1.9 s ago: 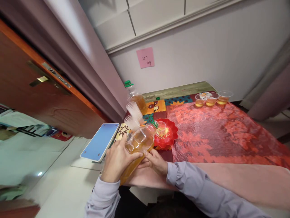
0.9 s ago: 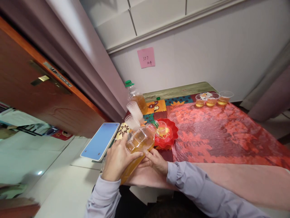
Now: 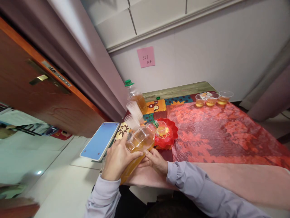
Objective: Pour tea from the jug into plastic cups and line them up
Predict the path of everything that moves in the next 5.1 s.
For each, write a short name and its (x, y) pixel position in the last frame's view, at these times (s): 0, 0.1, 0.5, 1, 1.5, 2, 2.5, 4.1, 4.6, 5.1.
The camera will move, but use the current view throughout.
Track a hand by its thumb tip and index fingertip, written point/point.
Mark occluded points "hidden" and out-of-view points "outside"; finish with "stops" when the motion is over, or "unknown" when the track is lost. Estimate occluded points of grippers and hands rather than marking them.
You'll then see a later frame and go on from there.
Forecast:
open clear tea jug with green handle: (138, 147) (138, 147) (138, 146) (138, 146) (137, 147) (128, 153) (128, 154) (126, 152) (127, 151) (128, 150)
clear plastic cup: (161, 128) (161, 128) (161, 128) (161, 128) (161, 128) (161, 128) (161, 128) (187, 99) (189, 100) (189, 100)
left hand: (139, 151)/(130, 132) (139, 150)/(130, 132) (139, 150)/(130, 132) (139, 150)/(130, 132) (138, 152)/(128, 133) (129, 159)/(113, 143) (132, 162)/(113, 145) (127, 159)/(112, 144) unknown
right hand: (144, 152)/(138, 147) (144, 152)/(138, 148) (144, 152)/(138, 147) (144, 151)/(138, 148) (144, 153)/(140, 146) (139, 165)/(136, 146) (152, 160)/(151, 156) (184, 99)/(189, 97) (186, 100)/(191, 98) (187, 100)/(191, 99)

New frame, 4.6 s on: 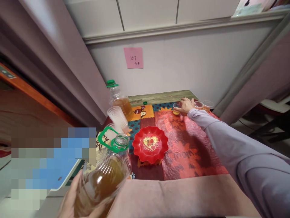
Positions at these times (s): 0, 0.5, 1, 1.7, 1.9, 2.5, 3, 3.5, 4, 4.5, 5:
open clear tea jug with green handle: (106, 179) (107, 177) (106, 181) (100, 191) (99, 192) (103, 186) (105, 181) (112, 180) (108, 182) (111, 178) (115, 175)
clear plastic cup: hidden hidden hidden (113, 134) (110, 131) (150, 140) stops
right hand: (175, 108)/(179, 106) (175, 108)/(179, 107) (150, 115)/(148, 109) (113, 137)/(116, 135) (111, 132)/(113, 132) (152, 143)/(153, 144) (148, 150)/(149, 138) (124, 193)/(121, 164) (121, 197)/(116, 176) (121, 192)/(116, 175) (123, 188)/(117, 173)

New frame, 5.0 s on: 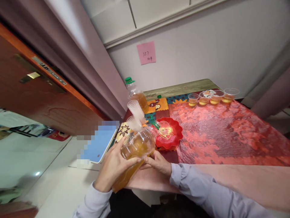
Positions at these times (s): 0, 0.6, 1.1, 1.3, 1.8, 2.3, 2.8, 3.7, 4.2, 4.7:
left hand: (139, 156)/(128, 136) (141, 154)/(128, 134) (141, 154)/(130, 135) (142, 153)/(132, 134) (141, 152)/(130, 133) (140, 152)/(132, 133) (140, 152)/(131, 133) (141, 152)/(131, 134) (140, 154)/(129, 133) (137, 163)/(120, 141)
right hand: (143, 160)/(138, 151) (144, 158)/(137, 153) (144, 157)/(137, 153) (145, 157)/(137, 154) (145, 157)/(138, 154) (145, 156)/(138, 154) (145, 156)/(138, 154) (146, 156)/(138, 154) (145, 158)/(141, 150) (141, 168)/(141, 147)

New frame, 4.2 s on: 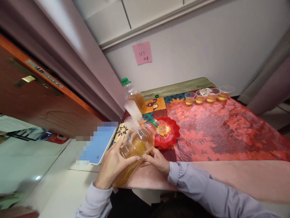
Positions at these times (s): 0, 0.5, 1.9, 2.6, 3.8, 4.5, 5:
open clear tea jug with green handle: (135, 150) (131, 155) (125, 156) (126, 154) (127, 154) (127, 158) (128, 157)
clear plastic cup: (161, 128) (161, 128) (168, 102) (179, 99) stops
left hand: (138, 154)/(127, 134) (135, 163)/(117, 142) (127, 163)/(112, 148) (126, 163)/(112, 148) (127, 163)/(112, 148) (132, 170)/(110, 153) (133, 171)/(112, 153)
right hand: (142, 158)/(139, 150) (139, 168)/(139, 147) (164, 105)/(171, 100) (176, 99)/(181, 96) (175, 93)/(182, 91) unknown

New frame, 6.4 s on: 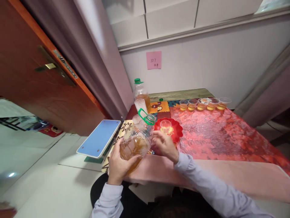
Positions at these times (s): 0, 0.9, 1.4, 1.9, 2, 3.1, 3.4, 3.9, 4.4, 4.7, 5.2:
open clear tea jug with green handle: (136, 144) (138, 145) (140, 143) (142, 141) stops
left hand: (138, 153)/(123, 138) (141, 150)/(128, 137) (143, 147)/(132, 134) (144, 146)/(134, 133) (144, 146)/(134, 132) (147, 144)/(137, 131) stops
right hand: (156, 134)/(151, 132) (146, 153)/(139, 143) (147, 150)/(139, 146) (148, 149)/(139, 146) (148, 148)/(139, 145) (150, 146)/(140, 145) stops

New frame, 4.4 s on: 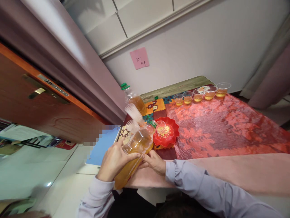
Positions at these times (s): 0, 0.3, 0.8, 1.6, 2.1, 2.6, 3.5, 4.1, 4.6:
open clear tea jug with green handle: (135, 149) (135, 149) (135, 149) (136, 149) (135, 149) (135, 149) (132, 154) (135, 151) (137, 148)
left hand: (139, 152)/(129, 140) (139, 153)/(129, 140) (139, 153)/(129, 140) (139, 152)/(130, 139) (138, 152)/(131, 138) (139, 152)/(131, 139) (135, 159)/(122, 144) (139, 155)/(128, 139) (141, 152)/(131, 135)
right hand: (141, 155)/(134, 154) (141, 155)/(134, 153) (141, 155)/(134, 153) (142, 155)/(135, 154) (141, 155)/(135, 153) (141, 155)/(135, 153) (138, 163)/(137, 146) (140, 158)/(136, 151) (141, 155)/(137, 149)

